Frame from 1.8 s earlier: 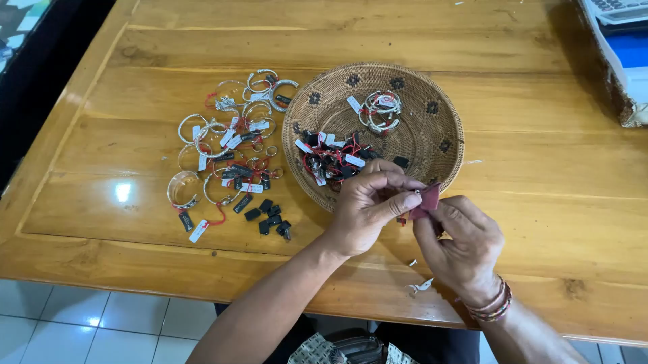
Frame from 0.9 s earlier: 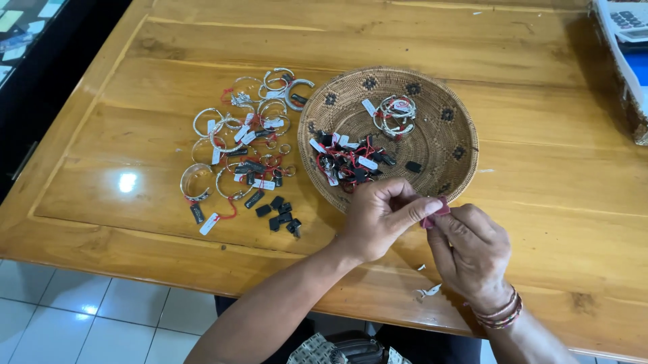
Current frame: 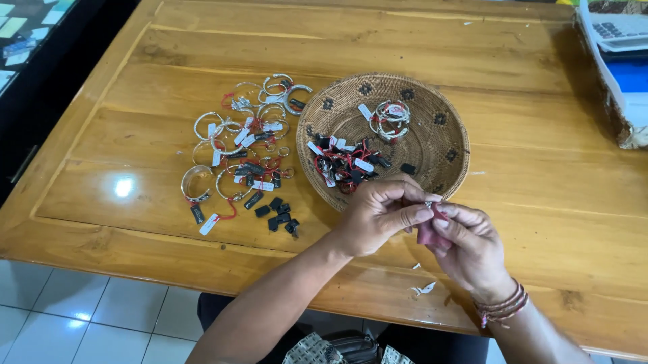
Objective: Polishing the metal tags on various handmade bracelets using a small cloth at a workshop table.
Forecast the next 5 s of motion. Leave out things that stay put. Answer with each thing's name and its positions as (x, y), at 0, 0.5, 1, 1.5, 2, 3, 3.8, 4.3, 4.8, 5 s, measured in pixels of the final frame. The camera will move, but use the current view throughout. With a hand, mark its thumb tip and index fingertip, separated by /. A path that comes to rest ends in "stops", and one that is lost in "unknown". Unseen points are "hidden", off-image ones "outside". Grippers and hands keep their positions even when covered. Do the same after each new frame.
pink polishing cloth: (432, 231) (416, 215) (374, 249) (420, 206) (428, 199) (410, 212) hidden hidden hidden (431, 213)
small silver ring with red string and tag: (429, 205) (358, 164) (267, 139) (267, 143) hidden hidden hidden hidden hidden hidden
small silver ring with red string and dark tag: hidden hidden hidden hidden hidden (385, 188) (397, 194) (402, 200) (393, 239) (404, 214)
small black rectangular pad: hidden hidden hidden hidden hidden (381, 177) (391, 181) (381, 181) (371, 181) (345, 196)
left hand: (435, 215)/(437, 208) (356, 166)/(353, 152) (272, 142)/(266, 138) (271, 151)/(265, 137) (272, 146)/(266, 135) (377, 184)/(395, 174) (398, 196)/(413, 165) (397, 201)/(399, 186) (369, 177)/(369, 163) (342, 201)/(346, 186)
right hand: (436, 220)/(433, 220) (424, 227)/(420, 219) (384, 256)/(379, 247) (433, 215)/(426, 206) (439, 210)/(434, 199) (425, 211)/(415, 201) (404, 192)/(399, 183) (418, 203)/(404, 197) (416, 232)/(394, 234) (419, 213)/(412, 203)

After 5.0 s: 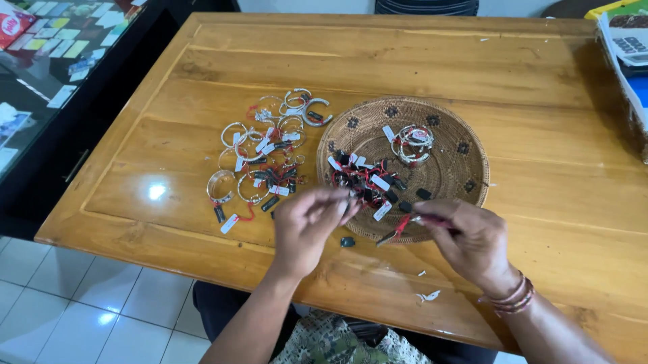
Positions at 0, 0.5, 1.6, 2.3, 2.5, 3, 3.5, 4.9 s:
pink polishing cloth: (435, 220) (403, 235) (431, 229) (433, 234) (428, 236) (416, 240) (412, 239) (421, 238)
small silver ring with red string and dark tag: (409, 220) (383, 232) (401, 225) (410, 227) (404, 236) (391, 224) hidden hidden
small black rectangular pad: (347, 242) (348, 244) (317, 231) stops
small black rectangular pad: (349, 199) (334, 243) (315, 243) stops
left hand: (348, 205)/(352, 191) (343, 243)/(343, 241) (411, 250)/(401, 194) (401, 248)/(407, 239) (395, 236)/(399, 249) (383, 226)/(384, 230) (403, 227)/(404, 244) (416, 232)/(414, 246)
right hand: (423, 221)/(416, 210) (393, 233)/(397, 227) (407, 227)/(411, 219) (420, 224)/(422, 222) (412, 233)/(411, 229) (427, 235)/(415, 229) (405, 244)/(401, 216) (420, 242)/(408, 226)

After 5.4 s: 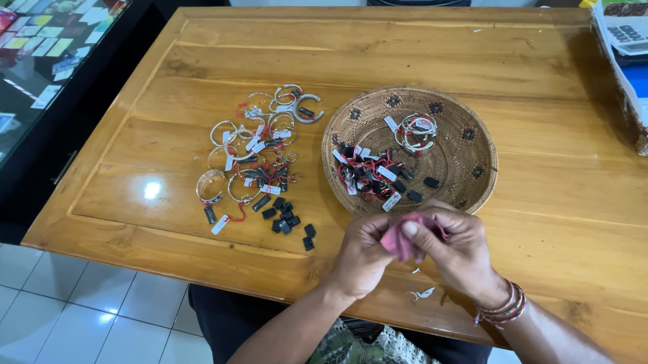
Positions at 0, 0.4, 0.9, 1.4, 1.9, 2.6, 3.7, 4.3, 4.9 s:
pink polishing cloth: (405, 237) (403, 230) (401, 229) (410, 242) (412, 242) (418, 235) (397, 239) stops
left hand: (428, 230)/(422, 247) (421, 225)/(413, 248) (400, 231)/(407, 229) (397, 234)/(407, 226) (402, 244)/(397, 230) (412, 242)/(402, 240) (405, 251)/(397, 246) (406, 250)/(392, 223) (408, 250)/(409, 228)
right hand: (405, 226)/(399, 234) (404, 221)/(403, 231) (411, 224)/(401, 235) (412, 231)/(398, 243) (409, 237)/(404, 239) (401, 234)/(402, 248) (404, 238)/(395, 241) (404, 241)/(396, 243) (410, 238)/(403, 246)

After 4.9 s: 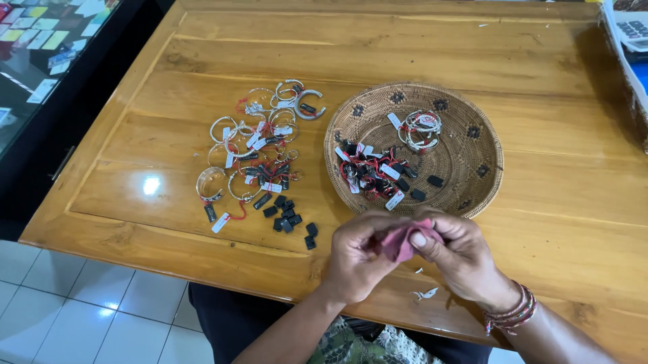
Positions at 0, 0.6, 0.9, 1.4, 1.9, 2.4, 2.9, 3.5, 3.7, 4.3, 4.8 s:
pink polishing cloth: (405, 240) (413, 237) (404, 245) (407, 241) (415, 241) (419, 255) (421, 262) (418, 253) (415, 255) (417, 240) (424, 241)
small silver ring with red string and dark tag: hidden hidden hidden hidden hidden (396, 241) (402, 244) (397, 237) (387, 227) (392, 241) (402, 248)
left hand: (413, 250)/(414, 227) (409, 241)/(398, 250) (406, 239)/(410, 228) (404, 241)/(404, 238) (403, 241)/(406, 236) (401, 255)/(403, 240) (403, 255)/(406, 242) (392, 252)/(393, 246) (380, 236)/(380, 235) (395, 244)/(394, 245) (396, 244)/(410, 249)
right hand: (414, 238)/(408, 245) (407, 235)/(398, 243) (409, 243)/(408, 249) (407, 240)/(402, 246) (409, 236)/(401, 251) (418, 254)/(402, 257) (413, 258)/(403, 251) (410, 254)/(402, 235) (407, 261)/(398, 234) (409, 240)/(398, 229) (419, 240)/(409, 234)

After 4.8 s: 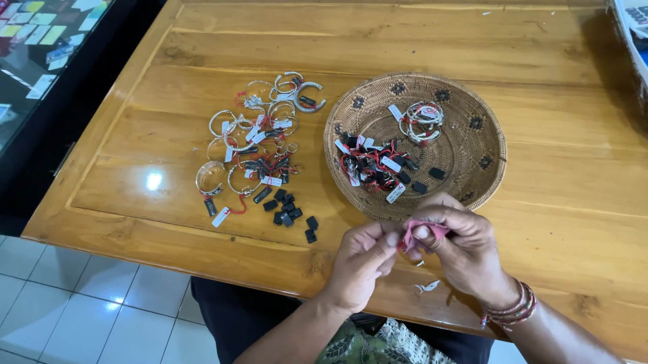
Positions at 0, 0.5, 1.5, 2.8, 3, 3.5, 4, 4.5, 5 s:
pink polishing cloth: (424, 234) (458, 237) (412, 239) (409, 248) (414, 248) (411, 251) (413, 244) (411, 246) (413, 238)
small silver ring with red string and dark tag: (402, 242) (381, 231) (388, 233) (394, 259) (402, 259) (395, 262) (402, 271) hidden hidden
left hand: (396, 238)/(410, 242) (382, 224)/(382, 225) (394, 233)/(390, 233) (401, 234)/(417, 236) (403, 238)/(407, 254) (405, 242)/(408, 257) (413, 241)/(416, 262) (408, 242)/(420, 260) (411, 241)/(409, 251)
right hand: (418, 233)/(408, 227) (460, 233)/(452, 225) (403, 237)/(399, 227) (405, 245)/(392, 225) (413, 232)/(401, 240) (405, 245)/(394, 236) (404, 235)/(397, 239) (403, 241)/(399, 242) (403, 231)/(412, 238)

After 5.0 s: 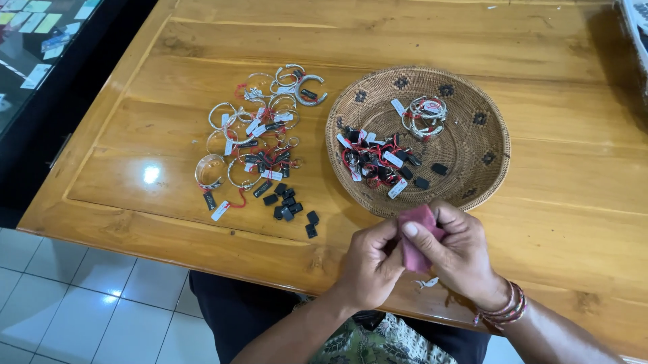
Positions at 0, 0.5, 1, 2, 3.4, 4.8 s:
pink polishing cloth: (417, 236) (414, 238) (417, 244) (417, 238) (419, 244) (401, 234)
small silver ring with red string and dark tag: hidden hidden hidden hidden (400, 236) (388, 228)
left hand: (416, 238)/(414, 249) (409, 237)/(407, 243) (413, 237)/(414, 242) (402, 235)/(395, 245) (409, 246)/(405, 219) (390, 241)/(391, 220)
right hand: (408, 228)/(416, 235) (404, 238)/(408, 232) (412, 236)/(405, 226) (404, 227)/(408, 231) (409, 230)/(409, 239) (405, 245)/(398, 229)

